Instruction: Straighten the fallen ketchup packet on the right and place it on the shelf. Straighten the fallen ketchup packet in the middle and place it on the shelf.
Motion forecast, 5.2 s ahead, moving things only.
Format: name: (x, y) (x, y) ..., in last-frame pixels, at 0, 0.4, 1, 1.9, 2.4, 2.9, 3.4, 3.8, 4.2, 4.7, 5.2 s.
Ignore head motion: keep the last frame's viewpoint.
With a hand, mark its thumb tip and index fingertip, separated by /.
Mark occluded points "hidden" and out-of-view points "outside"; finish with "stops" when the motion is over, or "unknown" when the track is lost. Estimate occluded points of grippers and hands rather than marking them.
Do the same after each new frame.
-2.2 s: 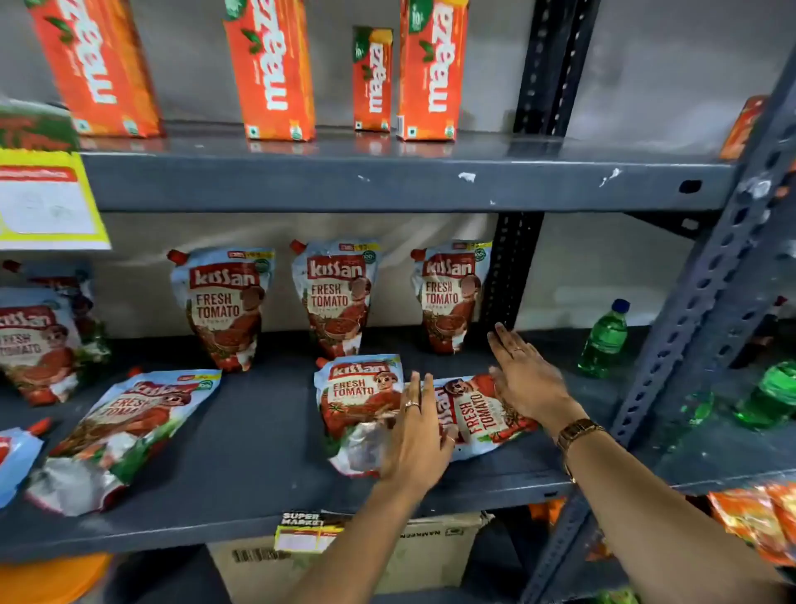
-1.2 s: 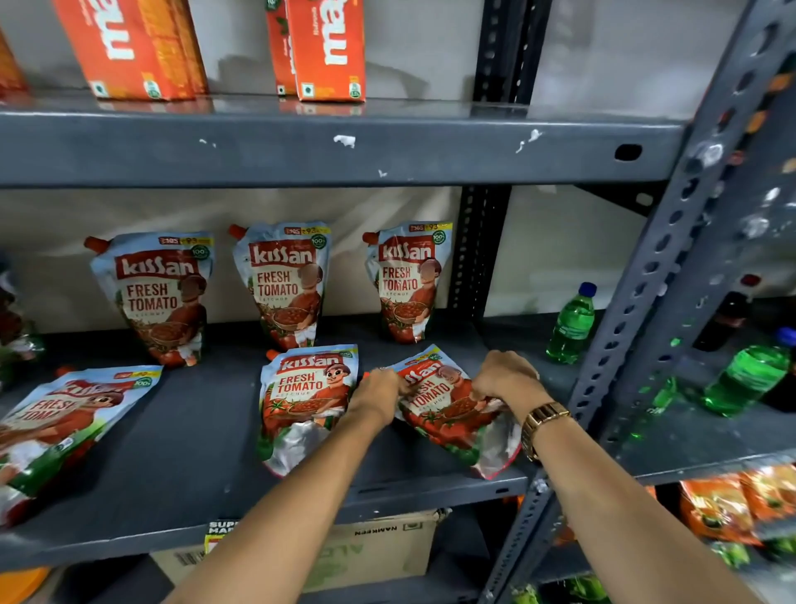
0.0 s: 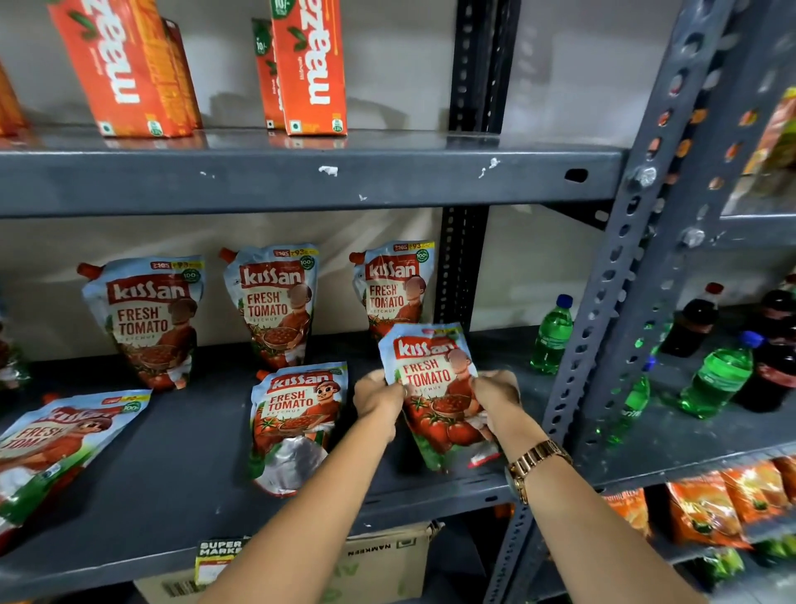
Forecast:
large Kissan ketchup pouch: (437, 394) (452, 363) (457, 368) (457, 368) (457, 368) (457, 368) (457, 368) (457, 368) (457, 368) hidden hidden
large Kissan ketchup pouch: (296, 423) (296, 423) (296, 423) (303, 427) (304, 426) (319, 367) (320, 380) (333, 381) stops
left hand: (413, 390)/(406, 378) (420, 373)/(406, 342) (337, 372)/(340, 353) (283, 424)/(268, 418) (282, 425)/(274, 413) (288, 388)/(272, 356) (264, 404)/(249, 375) (101, 421)/(106, 395) outside outside outside
right hand: (476, 382)/(464, 387) (490, 378)/(478, 368) (445, 353)/(455, 336) (319, 417)/(334, 413) (320, 421)/(330, 413) (335, 382)/(344, 356) (319, 371)/(366, 348) (222, 399)/(241, 377) (93, 427)/(108, 403) (51, 447)/(90, 430) (36, 475)/(84, 462)

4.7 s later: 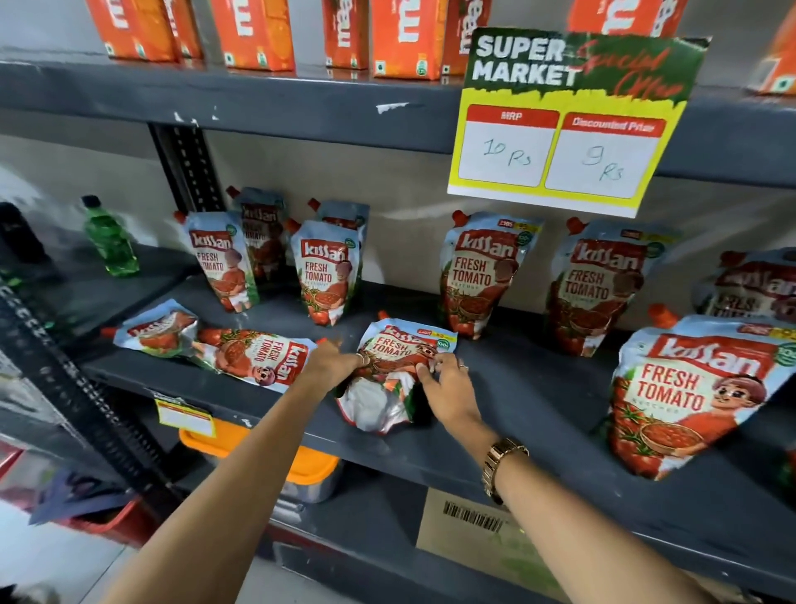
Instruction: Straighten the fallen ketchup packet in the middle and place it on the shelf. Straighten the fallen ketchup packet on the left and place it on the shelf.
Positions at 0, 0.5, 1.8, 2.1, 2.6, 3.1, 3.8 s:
large Kissan ketchup pouch: (393, 371) (396, 372) (407, 337) stops
small Kissan ketchup pouch: (255, 356) (255, 356) (255, 356) (255, 356) (255, 356) (271, 358) (277, 369)
left hand: (367, 359)/(341, 342) (363, 375)/(368, 371) (311, 365)/(309, 344) (250, 376)/(254, 358) (190, 345)/(189, 325) (223, 338)/(227, 325) (245, 376)/(226, 379)
right hand: (418, 364)/(433, 357) (408, 383)/(425, 382) (408, 363)/(417, 339) (375, 374)/(378, 343) (292, 392)/(297, 368) (286, 390)/(281, 369) (303, 362)/(334, 355)

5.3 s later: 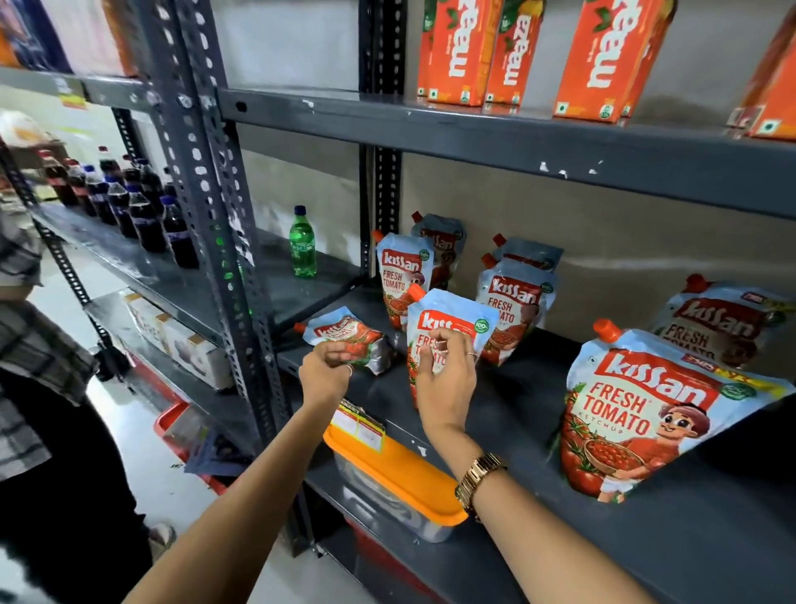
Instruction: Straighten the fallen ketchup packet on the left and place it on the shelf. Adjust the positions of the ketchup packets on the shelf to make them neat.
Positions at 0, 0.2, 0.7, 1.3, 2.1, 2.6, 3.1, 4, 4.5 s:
small Kissan ketchup pouch: (348, 338) (348, 338) (338, 335) (332, 348) (329, 308) (333, 309) (356, 323) stops
left hand: (343, 372)/(348, 351) (323, 357)/(321, 342) (327, 355)/(331, 358) (313, 346)/(304, 346) (305, 318)/(304, 306) (310, 323)/(309, 324) (331, 339)/(333, 342) (355, 348)/(362, 363) (421, 383)/(414, 367)
right hand: (425, 347)/(430, 335) (387, 339)/(388, 318) (372, 333)/(383, 325) (334, 348)/(345, 359) (323, 353)/(340, 331) (327, 353)/(344, 343) (351, 369)/(369, 354) (427, 379)/(436, 378) (446, 398)/(462, 394)

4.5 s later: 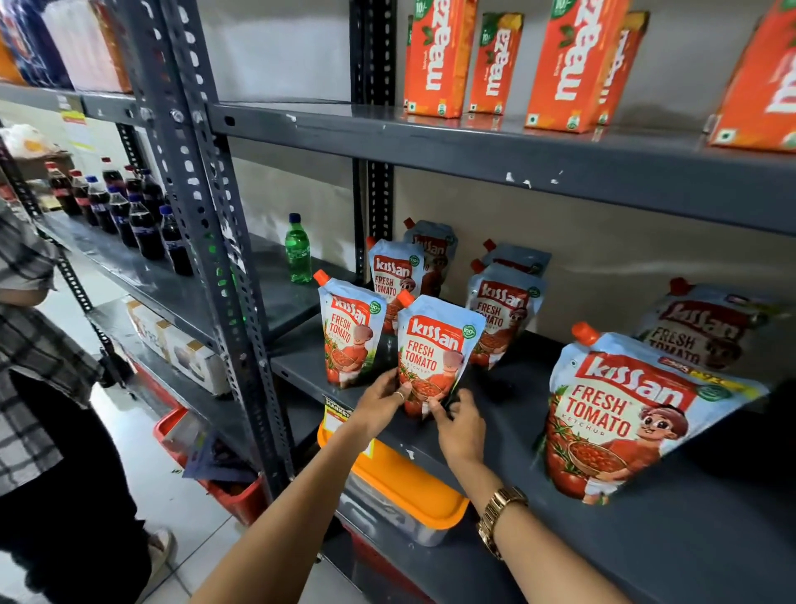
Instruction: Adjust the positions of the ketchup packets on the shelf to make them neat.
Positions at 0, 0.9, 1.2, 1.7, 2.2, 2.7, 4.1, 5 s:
large Kissan ketchup pouch: (560, 412) (560, 412) (560, 412) (560, 412) (560, 412) (560, 412) outside outside
large Kissan ketchup pouch: (622, 417) (622, 417) (622, 417) (622, 417) (616, 420) (688, 463) (693, 467) (693, 467)
small Kissan ketchup pouch: (432, 355) (448, 368) stops
left hand: (409, 387)/(403, 371) (420, 408)/(413, 395) (416, 404)/(412, 396) (477, 398)/(480, 402) (564, 442)/(552, 426) (617, 481)/(602, 468) outside outside
right hand: (433, 401)/(450, 397) (458, 414)/(465, 405) (467, 415)/(473, 404) (569, 425)/(573, 428) (615, 455)/(633, 458) (690, 504)/(702, 511) outside outside

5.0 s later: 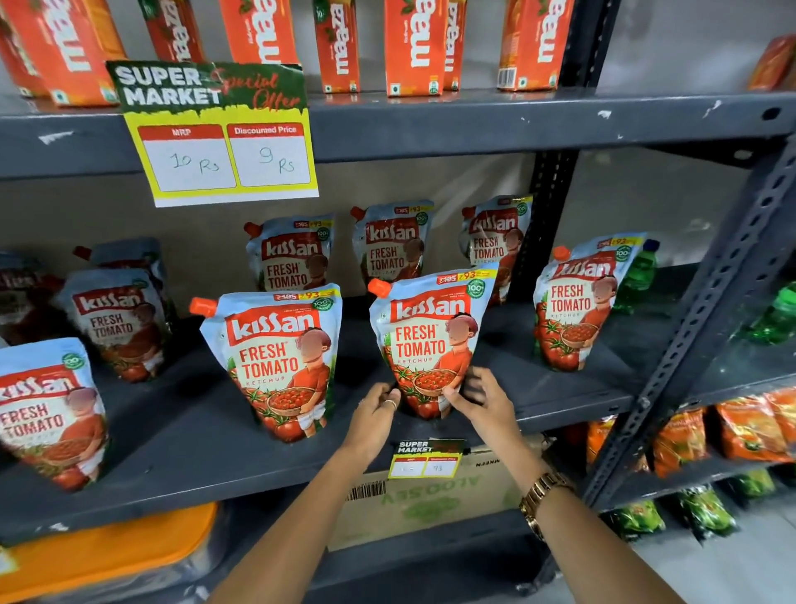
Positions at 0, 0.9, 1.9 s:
large Kissan ketchup pouch: (578, 303) (578, 302) (552, 318)
left hand: (397, 388)/(398, 389) (516, 346)/(507, 328) (529, 381)/(513, 357)
right hand: (443, 390)/(459, 372) (582, 333)/(600, 327) (583, 329)/(571, 342)

